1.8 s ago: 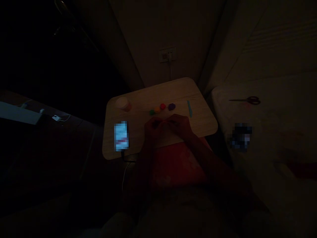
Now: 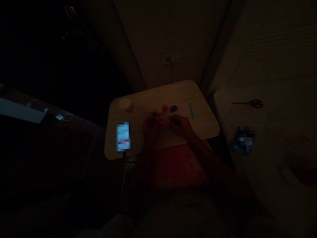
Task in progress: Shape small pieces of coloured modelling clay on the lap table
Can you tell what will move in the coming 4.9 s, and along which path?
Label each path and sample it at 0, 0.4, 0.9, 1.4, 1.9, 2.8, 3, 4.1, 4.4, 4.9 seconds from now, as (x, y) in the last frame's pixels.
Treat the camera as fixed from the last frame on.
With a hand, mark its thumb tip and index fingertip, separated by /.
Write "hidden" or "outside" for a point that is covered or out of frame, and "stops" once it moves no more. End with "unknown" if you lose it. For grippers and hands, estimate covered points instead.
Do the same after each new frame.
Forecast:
left hand: (160, 119)/(157, 119) (165, 121)/(161, 121) (167, 122)/(164, 122) (168, 123)/(166, 124) (165, 122)/(164, 121) (172, 127)/(169, 119) (168, 123)/(166, 120) (168, 124)/(167, 124) (168, 125)/(168, 126) (167, 124)/(166, 124)

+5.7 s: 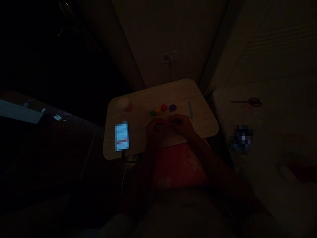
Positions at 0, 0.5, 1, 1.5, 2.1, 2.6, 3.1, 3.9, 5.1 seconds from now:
pink clay strip: (167, 122) (166, 121) (166, 122) (166, 122) (166, 120) (167, 122) (169, 122) (174, 114) (163, 116)
left hand: (168, 124)/(165, 124) (166, 123)/(164, 122) (167, 122)/(163, 122) (167, 123)/(164, 123) (165, 122)/(164, 122) (167, 123)/(164, 123) (167, 122)/(167, 123) (164, 121)/(162, 118) (161, 124)/(159, 118)
right hand: (167, 124)/(168, 122) (167, 122)/(168, 120) (166, 123)/(168, 121) (167, 124)/(167, 122) (169, 120)/(169, 118) (168, 122)/(168, 121) (169, 120)/(168, 119) (172, 115)/(176, 110) (163, 120)/(164, 112)

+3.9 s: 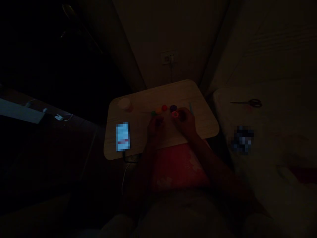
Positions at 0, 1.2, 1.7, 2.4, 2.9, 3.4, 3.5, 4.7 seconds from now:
pink clay strip: (175, 114) (164, 116) (166, 118) (173, 112) (175, 117) stops
green clay piece: (154, 114) (154, 114) (154, 114) (154, 114) (154, 114) (153, 114) (152, 114) (146, 112)
left hand: (165, 122)/(163, 119) (162, 124)/(160, 119) (165, 122)/(164, 121) (159, 121)/(159, 121) (156, 121)/(156, 121) (156, 116)/(154, 112) (155, 116)/(154, 113) (148, 112)/(150, 110)
right hand: (173, 116)/(176, 111) (164, 120)/(165, 113) (165, 123)/(163, 114) (177, 113)/(174, 109) (176, 113)/(174, 112) (178, 116)/(177, 117) (178, 116)/(178, 117) (177, 119)/(175, 115)

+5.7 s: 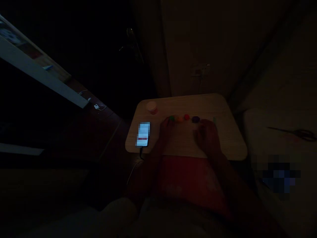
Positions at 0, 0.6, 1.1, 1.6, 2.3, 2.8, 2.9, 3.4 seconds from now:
green clay piece: (171, 118) (177, 123) (180, 126) (182, 127) stops
left hand: (172, 119)/(175, 117) (176, 121)/(177, 125) (180, 128)/(183, 126) (181, 129)/(181, 125) (185, 132)/(185, 124) (184, 131)/(184, 125) (184, 130)/(184, 127) (181, 126)/(182, 124)
right hand: (196, 131)/(198, 121) (195, 131)/(196, 122) (181, 130)/(179, 125) (184, 130)/(183, 129) stops

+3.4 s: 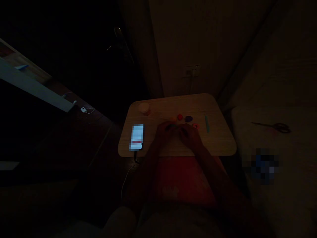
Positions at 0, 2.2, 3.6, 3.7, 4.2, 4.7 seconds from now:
right hand: (180, 130)/(176, 128) (182, 127)/(179, 128) (183, 127)/(183, 129) (182, 128)/(184, 129) (182, 127)/(181, 122) (179, 130)/(179, 126)

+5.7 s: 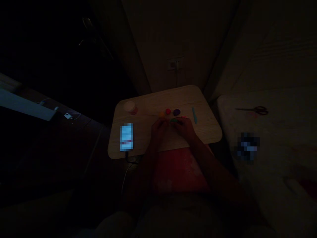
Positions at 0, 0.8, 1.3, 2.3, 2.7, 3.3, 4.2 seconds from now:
left hand: (167, 122)/(168, 121) (171, 125)/(173, 122) (170, 122)/(173, 118) (172, 124)/(173, 120) (174, 127)/(174, 120) (174, 127)/(173, 119) (171, 125)/(172, 122)
right hand: (171, 123)/(171, 124) (173, 121)/(170, 131) (170, 123)/(169, 122) (171, 123)/(168, 127) (171, 124)/(169, 125) (172, 122)/(170, 126) (168, 124)/(166, 124)

